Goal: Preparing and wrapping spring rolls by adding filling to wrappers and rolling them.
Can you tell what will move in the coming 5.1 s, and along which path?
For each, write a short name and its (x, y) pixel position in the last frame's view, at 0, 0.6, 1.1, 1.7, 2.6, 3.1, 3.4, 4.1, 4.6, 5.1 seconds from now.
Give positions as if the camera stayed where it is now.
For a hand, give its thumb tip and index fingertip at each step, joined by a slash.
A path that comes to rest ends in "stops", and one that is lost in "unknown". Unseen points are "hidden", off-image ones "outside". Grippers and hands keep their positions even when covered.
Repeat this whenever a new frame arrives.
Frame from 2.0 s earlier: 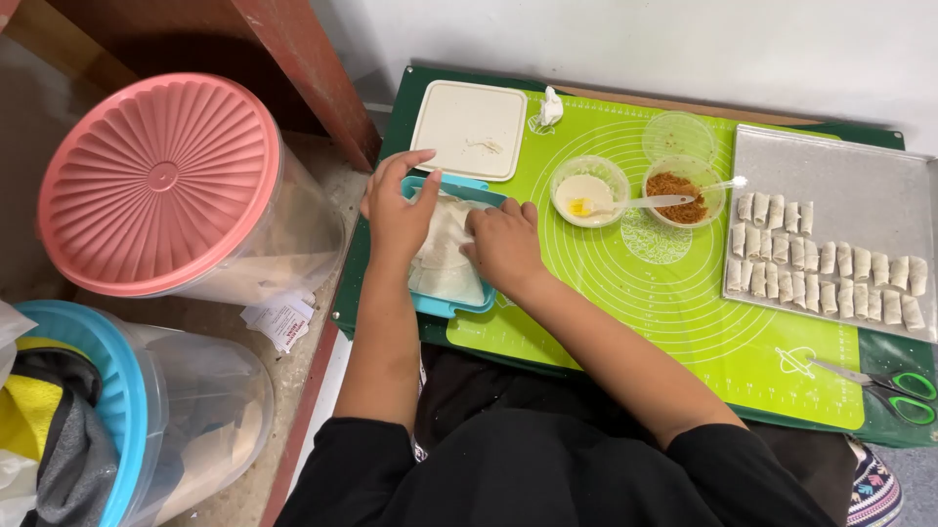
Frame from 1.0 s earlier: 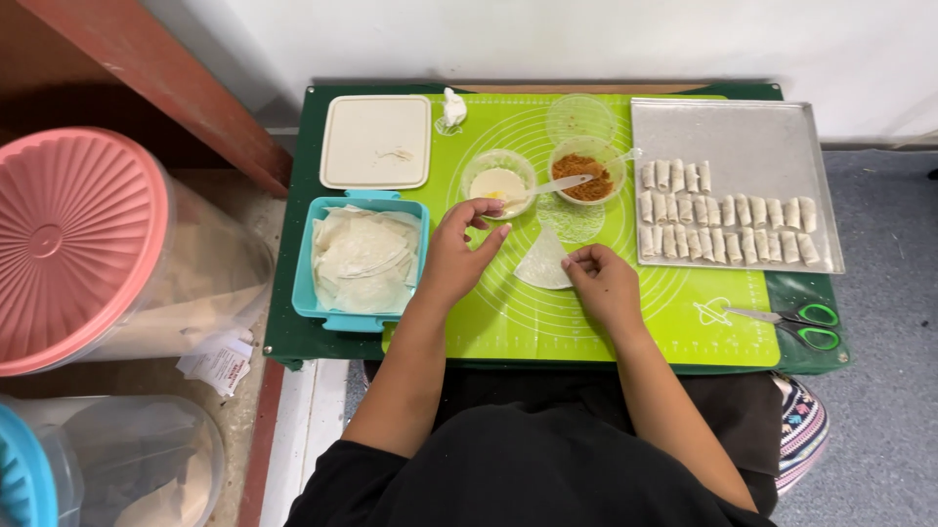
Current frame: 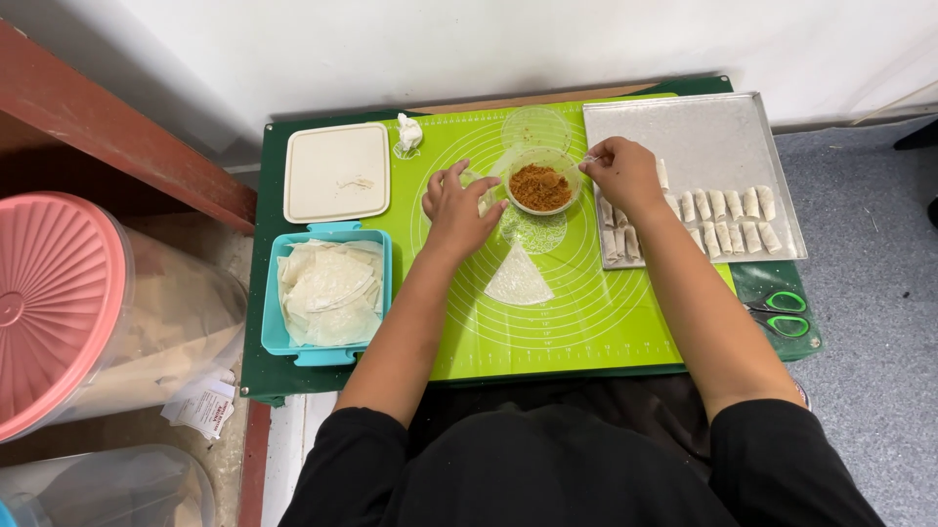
small clear plastic spoon: (577, 167) (556, 191) (575, 182) (567, 185) (580, 185) (590, 183) (575, 201) (544, 271) stops
left hand: (501, 203)/(496, 185) (517, 212)/(502, 194) (528, 225)/(501, 191) (530, 226)/(502, 193) (532, 225)/(501, 195) (519, 215)/(494, 192) (493, 235)/(482, 239) (489, 303)/(485, 291) stops
right hand: (585, 168)/(590, 161) (565, 198)/(564, 195) (587, 177)/(589, 176) (575, 184)/(572, 184) (590, 182)/(593, 181) (604, 180)/(603, 180) (599, 201)/(597, 199) (561, 273)/(565, 266) stops

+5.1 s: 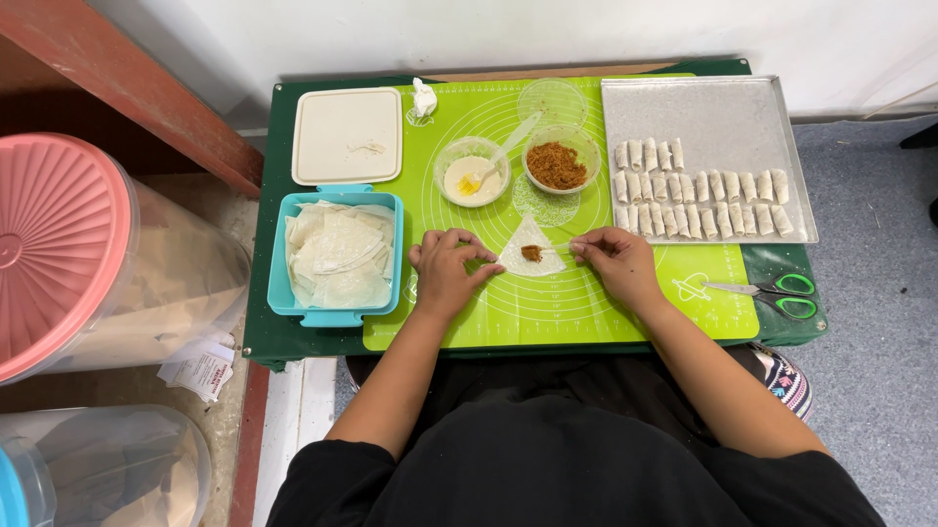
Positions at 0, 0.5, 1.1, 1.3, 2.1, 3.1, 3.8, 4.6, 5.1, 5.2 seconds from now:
small clear plastic spoon: (554, 252) (559, 240) (592, 166) (595, 162) (540, 248) (539, 248) (544, 243) (542, 242) (539, 237) (538, 247)
right hand: (574, 247)/(577, 240) (578, 241)/(581, 237) (605, 165)/(606, 163) (615, 167)/(620, 168) (546, 235)/(546, 226) (546, 235)/(543, 228) (549, 228)/(546, 221) (551, 223)/(548, 216) (550, 229)/(546, 228) (549, 239)/(543, 241)

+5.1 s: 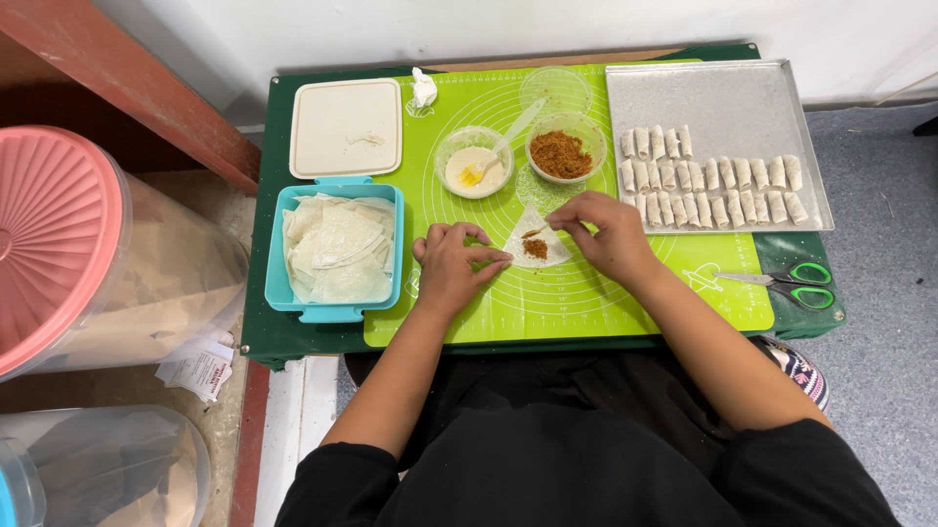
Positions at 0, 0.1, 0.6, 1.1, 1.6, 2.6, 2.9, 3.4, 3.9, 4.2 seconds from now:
small clear plastic spoon: (544, 227) (543, 238) (550, 253) (549, 252) (551, 258) hidden hidden hidden hidden hidden
pastry brush with yellow head: (504, 139) (504, 139) (504, 139) (504, 139) (504, 139) (504, 139) (504, 139) (493, 149) (530, 160) (542, 173)
left hand: (502, 263)/(502, 260) (503, 262)/(501, 259) (503, 262)/(503, 259) (503, 263)/(503, 260) (503, 262)/(503, 260) (468, 214)/(461, 198) (464, 202)/(427, 183) (453, 189)/(427, 179) (450, 190)/(436, 171) (456, 190)/(442, 168)
right hand: (555, 219)/(551, 218) (555, 229)/(549, 231) (573, 252)/(562, 259) (569, 252)/(559, 259) (565, 264)/(558, 265) (563, 130)/(569, 103) (507, 122)/(528, 93) (498, 128)/(496, 119) (558, 155)/(552, 158) (579, 163)/(573, 165)

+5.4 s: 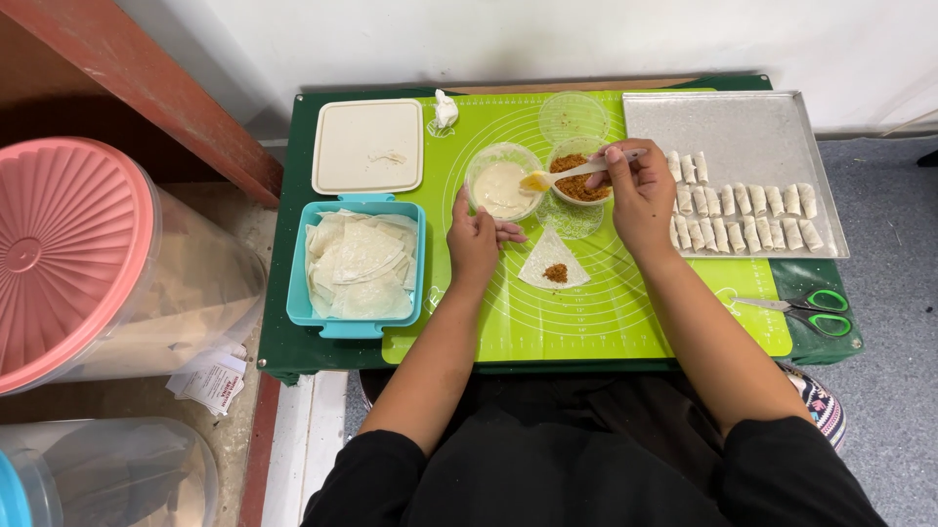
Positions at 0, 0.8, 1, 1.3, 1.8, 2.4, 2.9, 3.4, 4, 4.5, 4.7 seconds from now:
pastry brush with yellow head: (583, 168) (598, 164) (598, 156) (601, 154) (608, 191) (607, 205) (611, 207) (605, 214) (602, 217) (603, 215) (611, 205)
left hand: (483, 212)/(467, 185) (482, 214)/(466, 187) (482, 213)/(465, 187) (481, 212)/(463, 188) (493, 206)/(446, 187) (559, 252)/(491, 173) (548, 256)/(481, 181) (541, 255)/(482, 184) stops
right hand: (617, 150)/(609, 152) (636, 139)/(631, 135) (633, 138)/(625, 131) (654, 142)/(646, 133) (671, 175)/(665, 171) (668, 183)/(659, 180) (673, 188)/(664, 184) (648, 194)/(641, 193) (646, 193)/(639, 193) (648, 192)/(641, 192) (669, 187)/(660, 189)

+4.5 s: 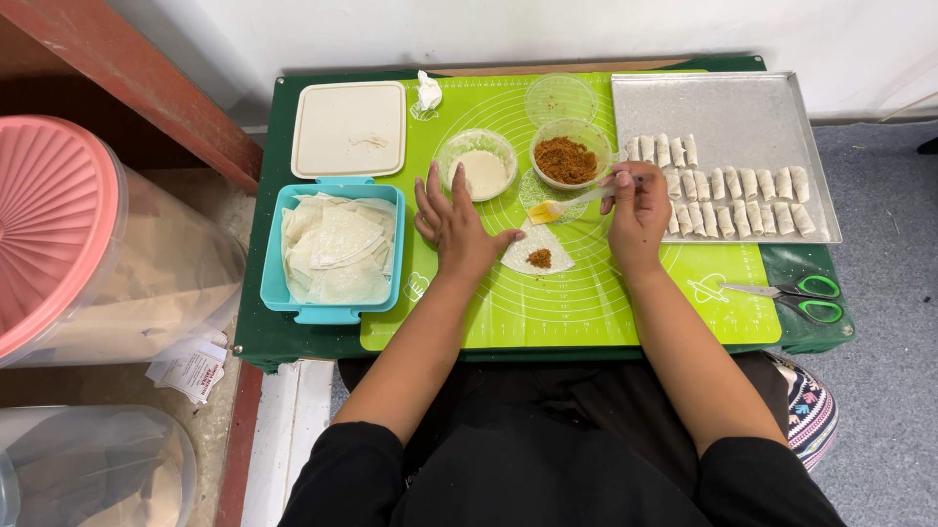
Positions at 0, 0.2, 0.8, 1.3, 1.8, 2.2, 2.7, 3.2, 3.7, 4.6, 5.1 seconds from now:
pastry brush with yellow head: (583, 198) (593, 188) (582, 197) (579, 201) (579, 201) (578, 200) (587, 199) (592, 197) (592, 195) (584, 204) (591, 153)
right hand: (629, 173)/(621, 172) (651, 167)/(642, 169) (633, 176)/(626, 168) (630, 178)/(621, 166) (629, 179)/(619, 169) (625, 180)/(614, 174) (636, 180)/(626, 171) (642, 183)/(630, 176) (641, 184)/(629, 177) (632, 183)/(621, 175) (651, 144)/(645, 137)

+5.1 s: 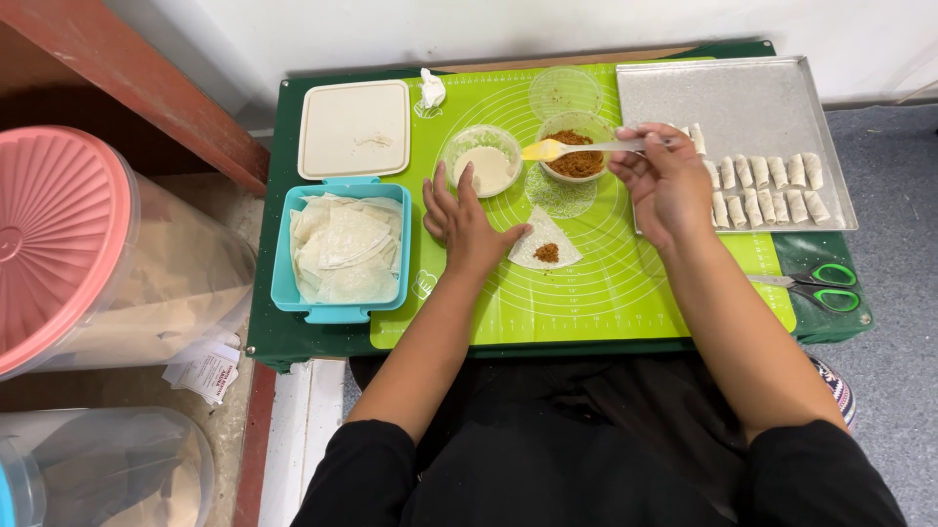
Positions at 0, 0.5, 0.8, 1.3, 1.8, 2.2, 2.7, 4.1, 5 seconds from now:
pastry brush with yellow head: (595, 146) (526, 159) stops
left hand: (526, 230)/(469, 167) (507, 217)/(496, 203) (504, 256)/(494, 252) (512, 262)/(500, 260) (518, 258)/(508, 257) (519, 255)/(512, 256) (525, 253)/(517, 254) (533, 268)/(539, 264) (538, 299)/(537, 265)
right hand: (655, 135)/(649, 128) (596, 179)/(611, 163) (591, 254)/(599, 254) (579, 260)/(586, 260) (554, 256)/(561, 256) (541, 257)/(547, 257) (548, 260)/(546, 258) (573, 262)/(558, 259) (571, 269)/(557, 264)

